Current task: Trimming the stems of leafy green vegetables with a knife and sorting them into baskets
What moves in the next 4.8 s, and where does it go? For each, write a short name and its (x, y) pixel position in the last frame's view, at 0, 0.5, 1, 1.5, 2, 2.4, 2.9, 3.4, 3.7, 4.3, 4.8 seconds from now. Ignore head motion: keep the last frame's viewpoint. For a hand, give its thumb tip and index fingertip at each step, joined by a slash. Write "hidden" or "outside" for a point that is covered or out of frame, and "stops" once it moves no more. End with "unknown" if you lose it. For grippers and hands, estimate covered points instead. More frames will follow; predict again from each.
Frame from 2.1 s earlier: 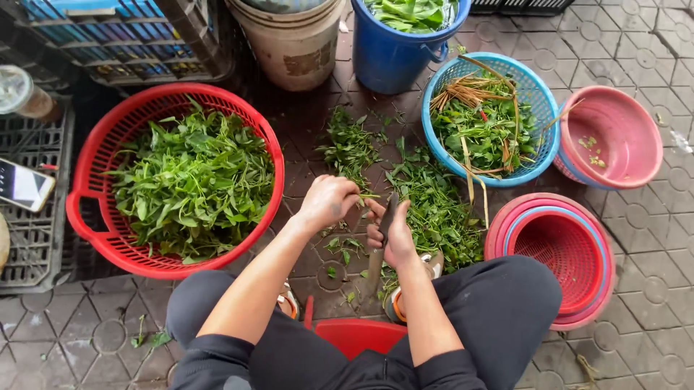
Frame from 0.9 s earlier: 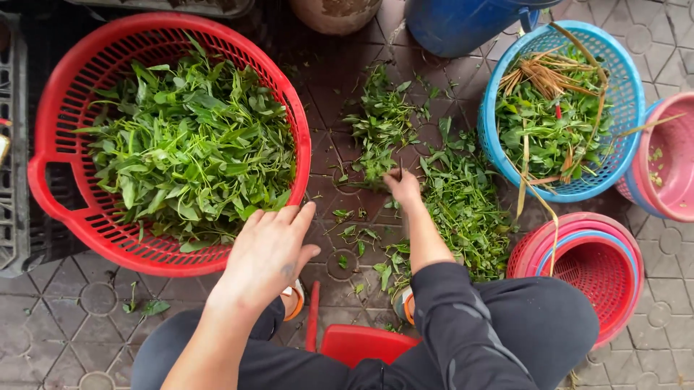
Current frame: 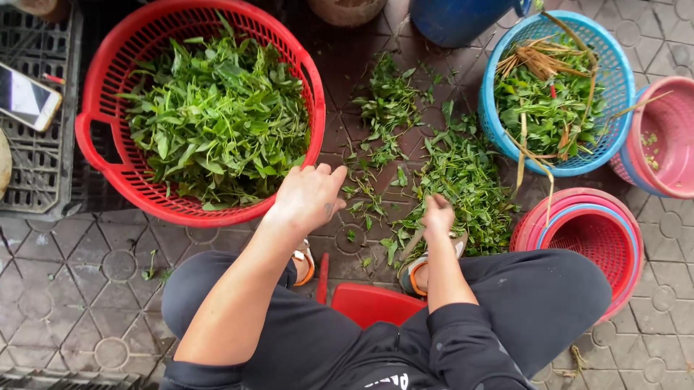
knife with dark handle: (421, 233) hidden hidden hidden (429, 223) (403, 228) (399, 212) (396, 200) (414, 222) (422, 161) (424, 86)
short green sprig: hidden hidden hidden (398, 156) (407, 186) (392, 186) hidden hidden hidden hidden hidden
left hand: (343, 205)/(341, 173) (340, 193)/(338, 155) (344, 217)/(346, 174) (346, 215)/(343, 172) (395, 189)/(389, 184) (386, 192)/(375, 190) (250, 155)/(204, 107) (334, 177)/(333, 145) (390, 194)/(390, 185) (318, 240)/(321, 191) (328, 217)/(349, 210)
right hand: (427, 198)/(434, 197) (367, 199)/(372, 197) (413, 164)/(416, 159) (400, 158)/(404, 152) (422, 187)/(416, 181) (416, 186)/(404, 179) (377, 176)/(380, 170) (381, 169)/(373, 172) (425, 175)/(400, 185) (417, 123)/(420, 119) (394, 80)/(382, 73)

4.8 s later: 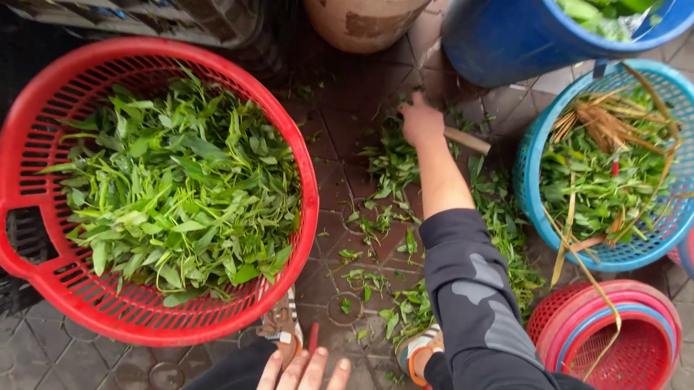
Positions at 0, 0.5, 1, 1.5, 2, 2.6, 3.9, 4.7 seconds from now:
knife with dark handle: (451, 133) (464, 239) (426, 257) (393, 272) (365, 285) (335, 309) (417, 342) (409, 370)
small heap of leafy greens: (399, 154) (401, 185) (380, 208) stops
leafy green sprig: hidden hidden hidden hidden hidden (325, 254) (389, 309) (409, 314)
left hand: (317, 349)/(343, 361) outside/(372, 358) (354, 347)/(342, 331) (315, 368)/(309, 317) (312, 370)/(302, 312) (247, 333)/(163, 316) (384, 311)/(363, 288) (401, 329)/(392, 315)
right hand: (414, 122)/(400, 110) (415, 203)/(424, 183) (357, 291)/(360, 270) (356, 284)/(361, 277) (345, 262)/(348, 263) (325, 257)/(327, 253) (402, 302)/(406, 308) (421, 323)/(419, 301)

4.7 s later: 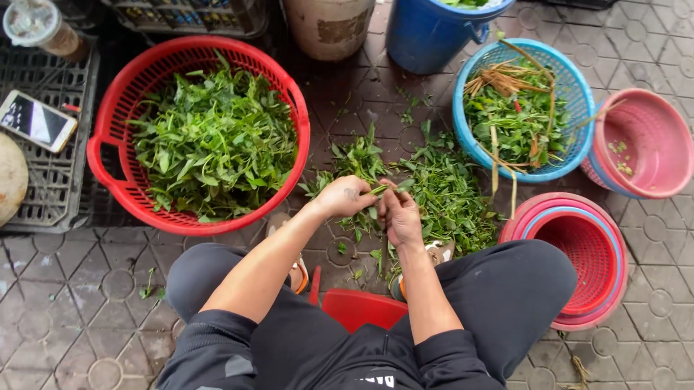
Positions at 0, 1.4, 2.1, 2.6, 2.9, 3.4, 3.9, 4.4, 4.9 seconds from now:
knife with dark handle: (386, 233) (365, 211) (407, 236) (395, 237) (406, 242) (381, 229) (361, 218) (393, 219) (399, 221)
small bunch of leafy stems: hidden (336, 195) (377, 191) (378, 200) (368, 184) (191, 134) hidden hidden hidden
thin green sprig: hidden hidden hidden hidden hidden hidden (342, 215) (362, 199) (309, 197)
left hand: (375, 198)/(369, 201) (295, 178)/(277, 138) (371, 195)/(372, 194) (377, 203)/(382, 207) (364, 193)/(357, 195) (268, 184)/(245, 143) (338, 204)/(328, 196) (359, 194)/(350, 199) (302, 204)/(294, 202)
right hand: (387, 189)/(385, 179) (331, 183)/(338, 188) (433, 187)/(398, 181) (394, 195)/(393, 180) (418, 185)/(407, 178) (352, 234)/(352, 229) (343, 205)/(343, 199) (413, 189)/(383, 184) (434, 189)/(416, 197)

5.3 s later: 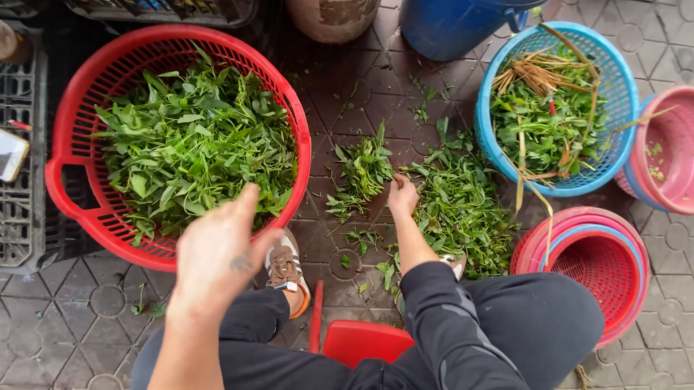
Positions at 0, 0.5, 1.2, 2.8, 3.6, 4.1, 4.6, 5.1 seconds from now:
knife with dark handle: (415, 230) (418, 216) (392, 245) hidden (427, 247) (400, 248) (418, 241) (384, 233)
small bunch of leafy stems: hidden (382, 166) (383, 210) (335, 217) (385, 211) (390, 201) (384, 239) (354, 241)
left hand: (279, 237)/(251, 188) (342, 218)/(343, 195) (370, 213)/(357, 216) (321, 208)/(322, 199) (377, 206)/(375, 190) (383, 202)/(374, 201) (384, 232)/(378, 237) (362, 232)/(363, 236)
right hand: (392, 182)/(394, 178) (415, 190)/(412, 187) (403, 224)/(395, 197) (389, 173)/(395, 179) (406, 216)/(403, 217) (405, 208)/(406, 189) (455, 199)/(438, 201) (392, 221)/(392, 216)

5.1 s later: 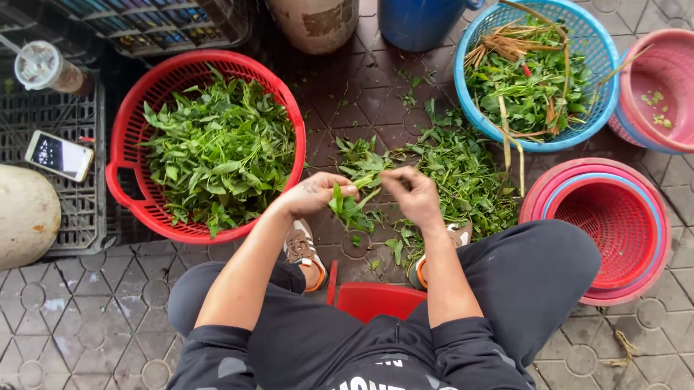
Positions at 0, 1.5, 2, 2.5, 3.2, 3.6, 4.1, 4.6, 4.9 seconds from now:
knife with dark handle: (377, 191) (400, 210) (341, 193) (254, 168) (312, 199) (294, 191) (415, 203) (402, 209) (385, 202)
leafy green sprig: hidden (220, 161) (213, 171) (193, 168) (228, 163) (212, 170) hidden hidden hidden
left hand: (356, 190)/(359, 196) (217, 165)/(214, 165) (207, 179)/(209, 175) (183, 169)/(179, 166) (227, 152)/(226, 150) (204, 160)/(204, 156) (186, 150)/(183, 145) (159, 136)/(160, 132) (233, 162)/(233, 160)
right hand: (383, 179)/(382, 175) (384, 196)/(397, 189) (223, 162)/(211, 153) (203, 157)/(199, 149) (277, 156)/(285, 151) (250, 177)/(255, 169) (421, 164)/(421, 164) (400, 166)/(405, 166) (267, 179)/(263, 152)

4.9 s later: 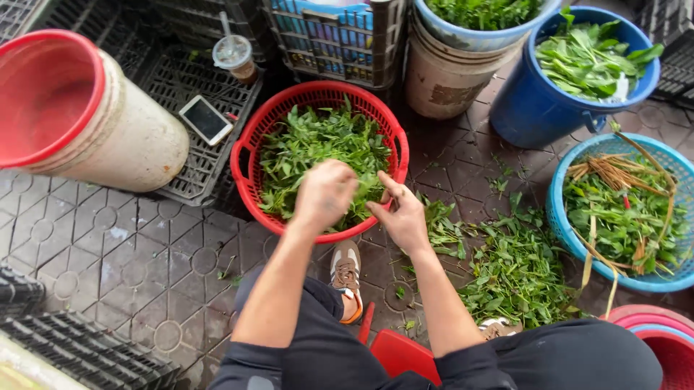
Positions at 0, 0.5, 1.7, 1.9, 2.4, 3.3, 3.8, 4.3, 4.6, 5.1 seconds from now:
knife with dark handle: (459, 264) (439, 236) (466, 277) (438, 259) (340, 187) (326, 180) (396, 226) (449, 260) (474, 276) (470, 283)
green stem with leaves: (363, 190) (426, 205) hidden hidden hidden hidden hidden hidden hidden hidden
left hand: (352, 178)/(352, 176) (413, 215)/(414, 217) (283, 115)/(282, 112) (277, 115)/(278, 113) (307, 142)/(309, 147) (295, 144)/(299, 141) unknown
right hand: (373, 203)/(380, 179) (444, 197)/(434, 193) (479, 238)/(474, 238) (437, 217)/(437, 211) (309, 150)/(310, 142) (302, 152)/(299, 150) (435, 150)/(415, 149) (437, 239)/(428, 245) (459, 265)/(456, 268) (463, 264)/(458, 265)

